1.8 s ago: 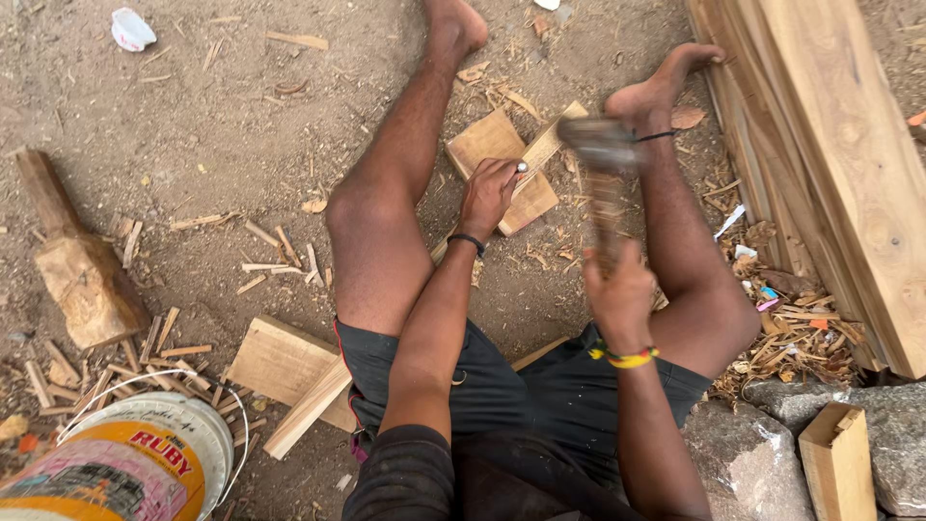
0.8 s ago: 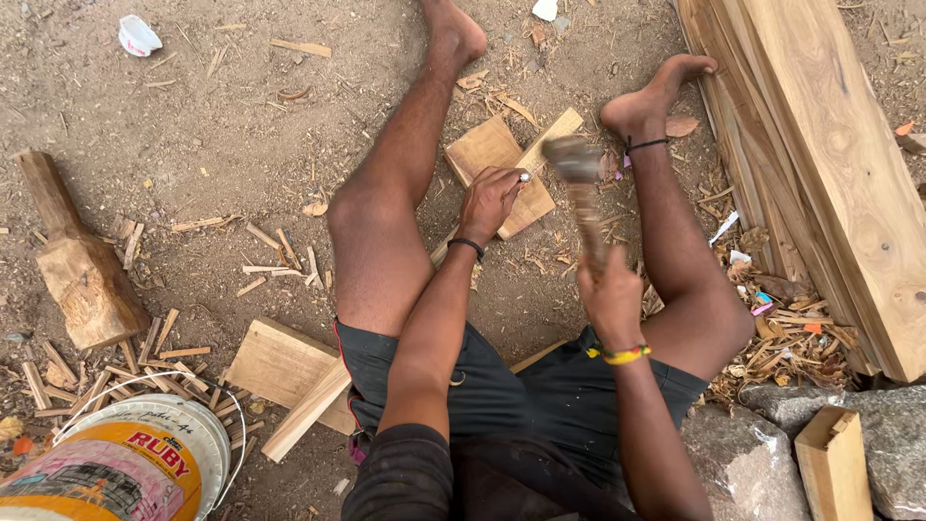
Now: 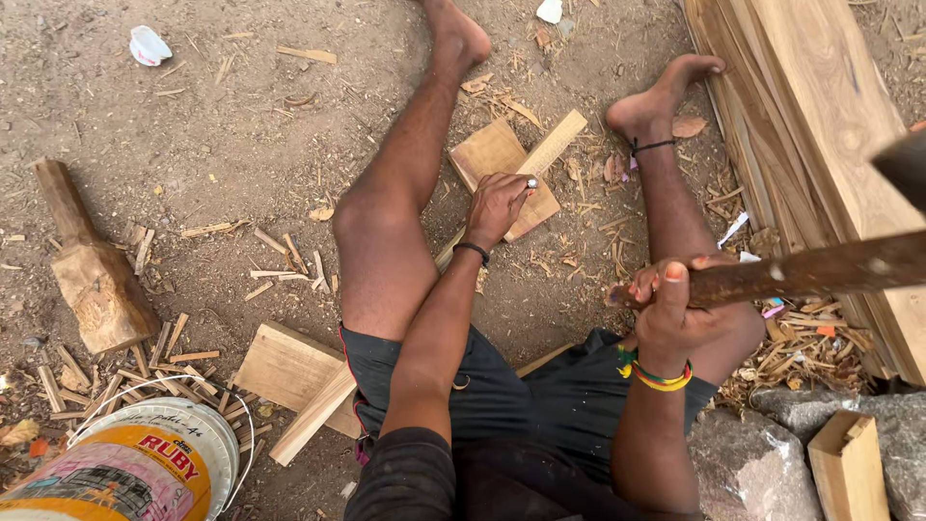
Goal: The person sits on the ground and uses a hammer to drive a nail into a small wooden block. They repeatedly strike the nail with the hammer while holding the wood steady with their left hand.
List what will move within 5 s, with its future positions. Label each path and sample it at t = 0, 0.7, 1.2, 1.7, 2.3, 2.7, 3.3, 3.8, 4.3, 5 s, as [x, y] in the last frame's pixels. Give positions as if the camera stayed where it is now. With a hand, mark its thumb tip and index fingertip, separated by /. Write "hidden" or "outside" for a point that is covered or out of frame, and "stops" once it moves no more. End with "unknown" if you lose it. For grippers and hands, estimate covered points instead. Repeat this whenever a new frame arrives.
hammer with wooden handle: [817, 271] [612, 223] [593, 255] [685, 211] [641, 207] [618, 211] [644, 212] [666, 218] [688, 228] [588, 253]
small metal chisel: [530, 185] [521, 180] [504, 175] [509, 178] [515, 181] [508, 184] [518, 184] [519, 185] [525, 183] [524, 172]
left hand: [528, 193]/[531, 183] [520, 191]/[524, 179] [507, 181]/[507, 172] [509, 185]/[511, 172] [509, 189]/[513, 174] [507, 188]/[509, 178] [513, 191]/[518, 179] [517, 194]/[519, 183] [519, 191]/[524, 179] [523, 179]/[523, 168]
right hand: [677, 269]/[695, 267] [585, 276]/[596, 280] [572, 297]/[583, 304] [614, 267]/[630, 269] [589, 261]/[612, 262] [584, 275]/[598, 274] [593, 253]/[616, 254] [601, 266]/[613, 268] [608, 253]/[622, 256] [575, 285]/[577, 289]

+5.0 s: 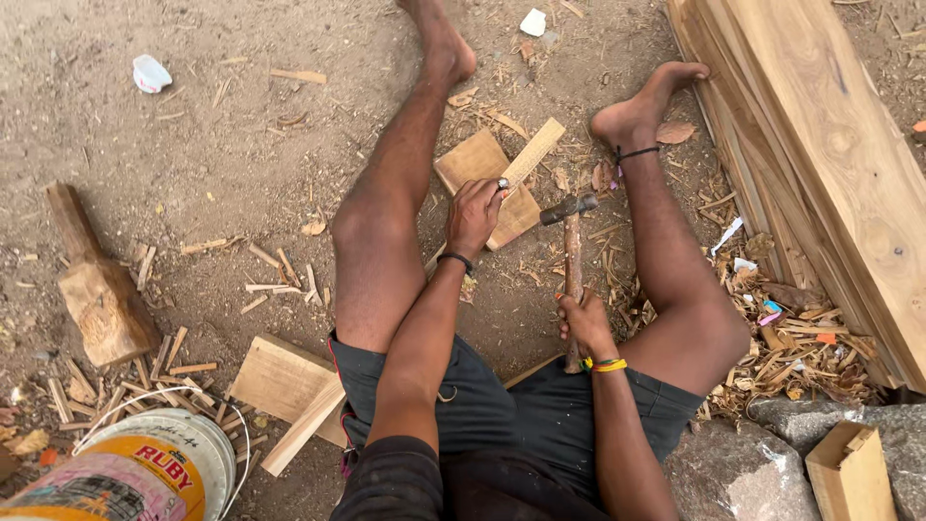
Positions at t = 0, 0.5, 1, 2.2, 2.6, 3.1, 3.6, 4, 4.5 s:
hammer with wooden handle: [573, 263] [560, 268] [560, 265] [574, 228] [763, 251] [563, 231] [784, 271] [557, 230] [725, 213]
left hand: [502, 192]/[501, 181] [502, 173]/[504, 166] [497, 180]/[496, 169] [502, 185]/[505, 174] [503, 191]/[509, 177] [504, 186]/[509, 176] [512, 190]/[516, 180] [509, 189]/[512, 178] [495, 189]/[496, 178]
right hand: [561, 296]/[564, 300] [550, 302]/[558, 296] [546, 295]/[555, 302] [565, 284]/[577, 285] [671, 258]/[667, 269] [559, 275]/[577, 267] [666, 269]/[676, 267] [562, 275]/[577, 272] [624, 263]/[637, 264]

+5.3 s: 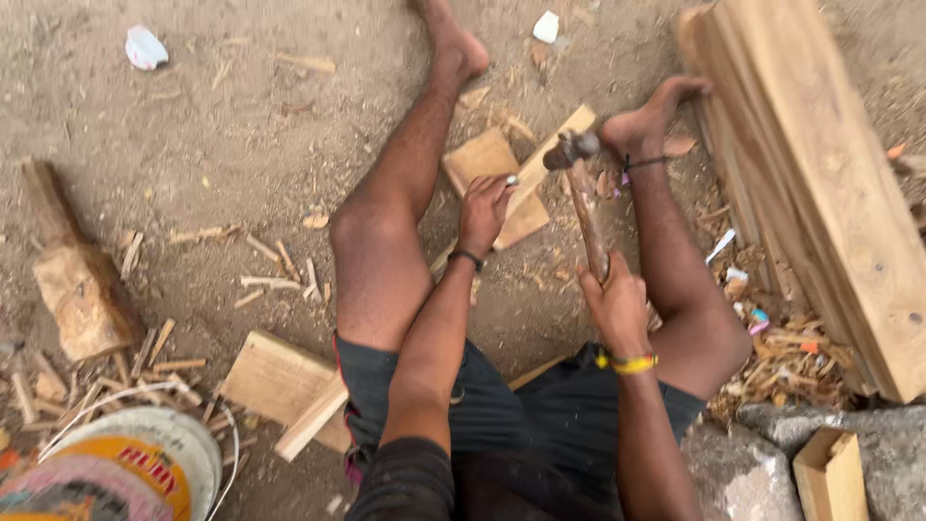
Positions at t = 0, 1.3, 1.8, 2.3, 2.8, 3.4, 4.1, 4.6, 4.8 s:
hammer with wooden handle: [586, 213] [709, 243] [630, 226] [580, 266] [566, 268] [677, 199] [771, 240] [587, 215] [566, 217]
small metal chisel: [511, 182] [525, 190] [530, 194] [506, 186] [528, 167] [516, 166] [527, 172] stops
left hand: [508, 193]/[512, 183] [525, 195]/[526, 187] [525, 200]/[528, 189] [506, 190]/[507, 179] [526, 174]/[525, 164] [517, 173]/[519, 166] [523, 178]/[528, 166] stops
right hand: [583, 265]/[602, 268] [624, 277]/[635, 278] [597, 277]/[615, 282] [565, 307]/[566, 306] [550, 304]/[555, 304] [608, 257]/[625, 247] [663, 280]/[681, 279] [569, 267]/[591, 268] [558, 274]/[578, 279]

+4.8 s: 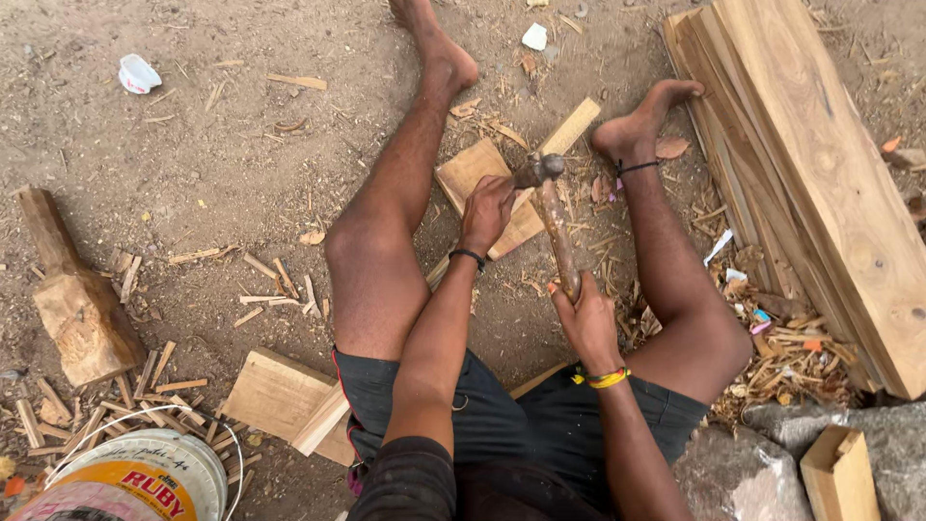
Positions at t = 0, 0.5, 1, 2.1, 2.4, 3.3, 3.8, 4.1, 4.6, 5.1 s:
hammer with wooden handle: [558, 232] [796, 293] [582, 226] [570, 241] [593, 252] [791, 310] [559, 241] [636, 232] [777, 276] [682, 235]
small metal chisel: [517, 185] [522, 193] [525, 189] [523, 197] [519, 198] [510, 192] [512, 193] [508, 194] [518, 204] [510, 199]
right hand: [554, 289]/[575, 293] [683, 295]/[695, 283] [570, 286]/[587, 285] [565, 294]/[583, 296] [569, 304]/[577, 311] [690, 307]/[692, 303] [563, 296]/[582, 291] [585, 293]/[596, 297] [646, 290]/[640, 299] [614, 291]/[621, 290]

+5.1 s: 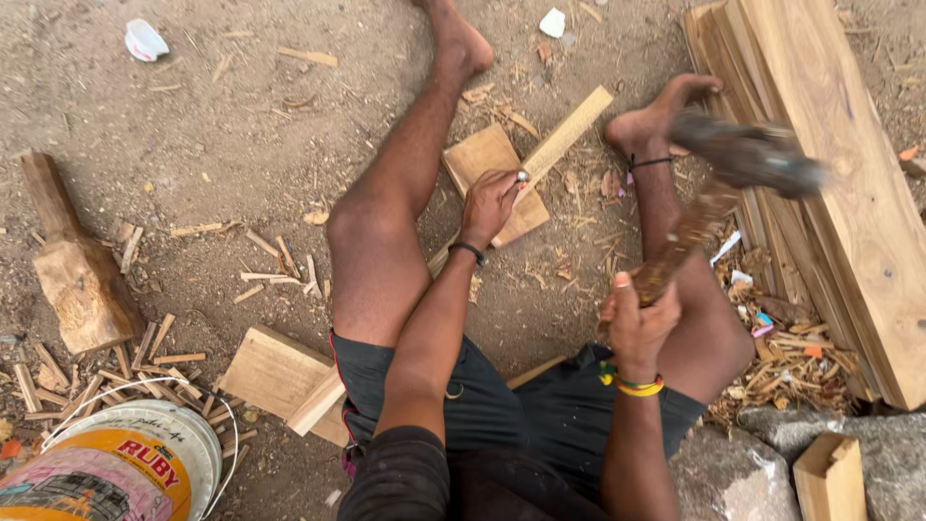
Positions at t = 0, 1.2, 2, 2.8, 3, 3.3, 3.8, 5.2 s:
hammer with wooden handle: [697, 221] [622, 244] [643, 232] [555, 231] [582, 230] [765, 249] [556, 236] [638, 228]
right hand: [623, 275]/[630, 275] [582, 288]/[591, 298] [595, 289]/[606, 297] [560, 275]/[579, 270] [566, 286]/[580, 284] [646, 288]/[652, 287] [567, 282]/[590, 281] [594, 293]/[605, 299]

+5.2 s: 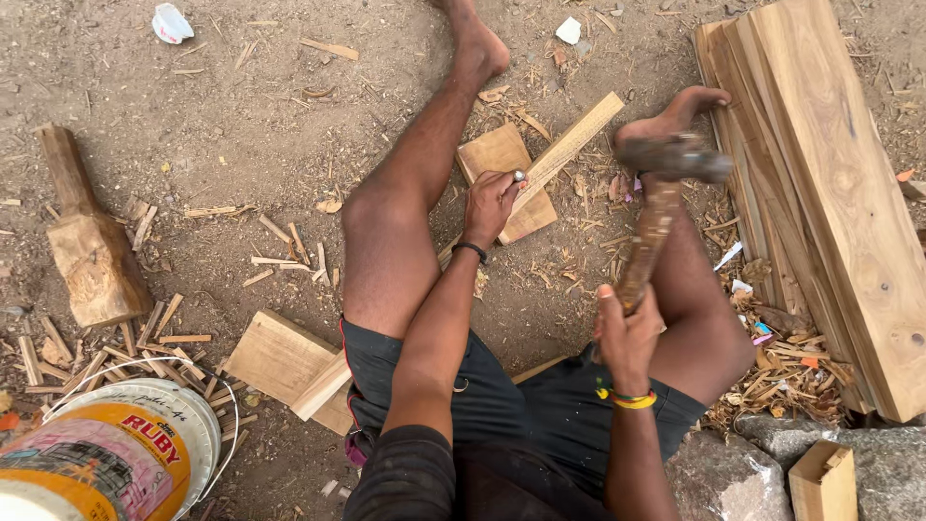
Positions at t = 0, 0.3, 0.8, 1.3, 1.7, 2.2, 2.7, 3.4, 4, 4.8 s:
hammer with wooden handle: [650, 229] [825, 295] [555, 235] [772, 245] [626, 227] [659, 228] [687, 229] [594, 271] [561, 283] [600, 274]
small metal chisel: [518, 178] [519, 180] [522, 184] [524, 185] [529, 186] [528, 188] [535, 189] [535, 170] [525, 150] [535, 161]
long narrow wooden strip: [447, 255] [447, 255] [447, 255] [447, 255] [447, 255] [447, 255] [447, 255] [447, 255] [466, 230] [464, 233]
left hand: [516, 186]/[519, 177] [520, 186]/[520, 176] [520, 191]/[524, 182] [526, 192]/[526, 185] [527, 195]/[527, 188] [531, 195]/[531, 188] [530, 198]/[532, 189] [537, 178]/[538, 169] [536, 155]/[536, 150] [536, 166]/[540, 155]
right hand: [605, 290]/[614, 296] [712, 303]/[710, 307] [563, 279]/[581, 281] [654, 285]/[658, 279] [588, 278]/[610, 282] [604, 284]/[614, 288] [611, 276]/[623, 282] [567, 305]/[577, 315] [544, 306]/[553, 318] [565, 333]/[573, 329]

